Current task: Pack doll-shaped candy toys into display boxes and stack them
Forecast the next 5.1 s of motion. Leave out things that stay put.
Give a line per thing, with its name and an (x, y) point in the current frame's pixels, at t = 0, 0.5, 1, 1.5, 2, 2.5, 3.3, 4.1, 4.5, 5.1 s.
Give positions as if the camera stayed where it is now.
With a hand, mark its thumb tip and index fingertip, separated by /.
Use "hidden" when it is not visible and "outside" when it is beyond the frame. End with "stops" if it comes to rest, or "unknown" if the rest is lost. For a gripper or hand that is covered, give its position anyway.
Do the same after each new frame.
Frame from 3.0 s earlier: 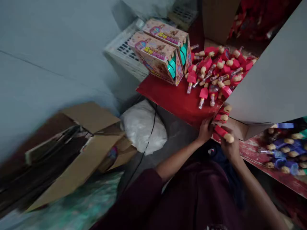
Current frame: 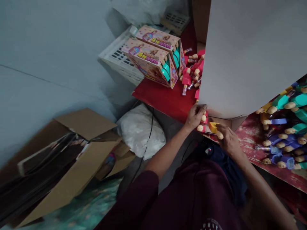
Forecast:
open display box with tall white flap: (240, 73) (238, 71) (218, 65) (213, 60) (223, 61) stops
yellow doll candy toy: (214, 129) (213, 117) (210, 111) stops
yellow doll candy toy: hidden hidden hidden hidden (299, 111) (215, 128) (209, 121) (210, 118) stops
left hand: (207, 105)/(204, 112) (207, 105)/(204, 112) (201, 106)/(198, 112) (196, 105)/(194, 109) (229, 138)/(236, 125) (204, 122)/(208, 112) (202, 125)/(207, 114) (204, 126)/(209, 116) (206, 129)/(212, 117) (242, 145)/(244, 129)
right hand: (217, 134)/(215, 129) (212, 118)/(215, 113) (258, 117)/(255, 114) (262, 98)/(260, 95) (294, 121)/(303, 112) (222, 133)/(216, 128) (214, 125)/(208, 123) (252, 95)/(249, 93) (251, 82)/(251, 79) (289, 131)/(279, 127)

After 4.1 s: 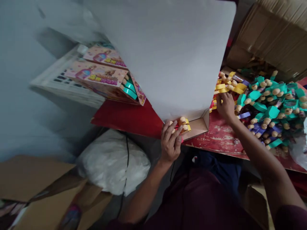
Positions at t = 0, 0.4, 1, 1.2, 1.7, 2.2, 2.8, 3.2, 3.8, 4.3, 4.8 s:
yellow doll candy toy: hidden hidden (241, 131) (241, 140) (209, 139) (189, 150) (184, 138) (188, 134) (192, 137) stops
red doll candy toy: hidden hidden hidden hidden hidden hidden hidden hidden hidden (221, 137) (204, 129)
left hand: (180, 138)/(183, 126) (183, 140)/(185, 128) (215, 147)/(214, 132) (211, 144)/(214, 144) (175, 142)/(173, 131) (181, 138)/(183, 126) (184, 142)/(185, 127) (184, 136)/(186, 127) (179, 143)/(171, 130) (221, 143)/(220, 133) (175, 130)/(163, 117)
right hand: (218, 99)/(215, 97) (215, 87)/(215, 84) (246, 124)/(240, 122) (241, 136)/(235, 128) (209, 139)/(209, 134) (200, 148)/(191, 144) (189, 140)/(187, 131) (193, 138)/(189, 132) (220, 111)/(219, 109) (227, 148)/(229, 137) (207, 131)/(203, 126)

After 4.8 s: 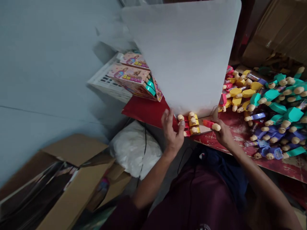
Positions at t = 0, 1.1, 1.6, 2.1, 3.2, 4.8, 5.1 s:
red doll candy toy: (210, 125) (205, 117) stops
red doll candy toy: hidden hidden (241, 112) (236, 134) (205, 123) stops
purple doll candy toy: hidden hidden hidden hidden hidden (252, 138) (241, 144)
left hand: (183, 122)/(173, 109) (200, 125)/(202, 115) (207, 118)/(209, 117) (200, 128)/(202, 115) (200, 130)/(207, 120) unknown
right hand: (214, 128)/(211, 122) (224, 109)/(227, 106) (245, 116)/(248, 113) (238, 140)/(244, 132) (208, 125)/(207, 122) (247, 141)/(252, 136) (241, 152)/(243, 144)

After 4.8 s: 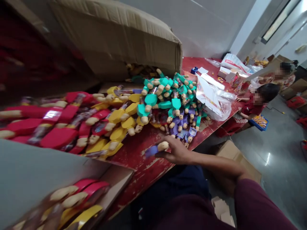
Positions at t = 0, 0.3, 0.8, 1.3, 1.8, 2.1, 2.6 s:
purple doll candy toy: (153, 150) (144, 171) (107, 209) (98, 216) (94, 204) (91, 205) (91, 205)
right hand: (150, 158)/(153, 148) (150, 177)/(147, 168) (120, 204)/(98, 218) (100, 215)/(86, 225) (96, 208)/(91, 208) (90, 154)/(85, 150) (77, 124)/(66, 121)

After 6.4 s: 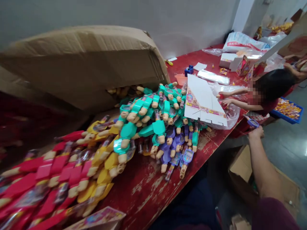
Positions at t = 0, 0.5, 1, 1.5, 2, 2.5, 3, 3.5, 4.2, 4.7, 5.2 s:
teal doll candy toy: hidden hidden hidden hidden hidden hidden (134, 158) outside outside outside outside

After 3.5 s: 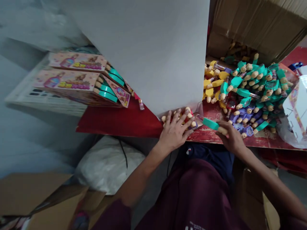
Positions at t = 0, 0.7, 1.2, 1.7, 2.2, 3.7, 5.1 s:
open display box with tall white flap: (161, 67) (161, 67) (161, 67) (161, 67) (161, 67) (155, 66) (150, 65)
teal doll candy toy: (212, 125) (199, 117) (195, 110) (194, 106) (196, 104) stops
teal doll candy toy: hidden hidden hidden hidden (225, 87) (199, 118) (198, 110)
left hand: (193, 130)/(195, 116) (191, 130)/(193, 114) (191, 131)/(193, 115) (190, 130)/(192, 115) (160, 123)/(138, 111) (156, 115)/(161, 121) (156, 115)/(161, 121)
right hand: (217, 133)/(218, 125) (204, 126)/(198, 124) (199, 111)/(195, 111) (193, 111)/(191, 103) (222, 98)/(222, 90) (205, 120)/(197, 118) (237, 96)/(236, 91)

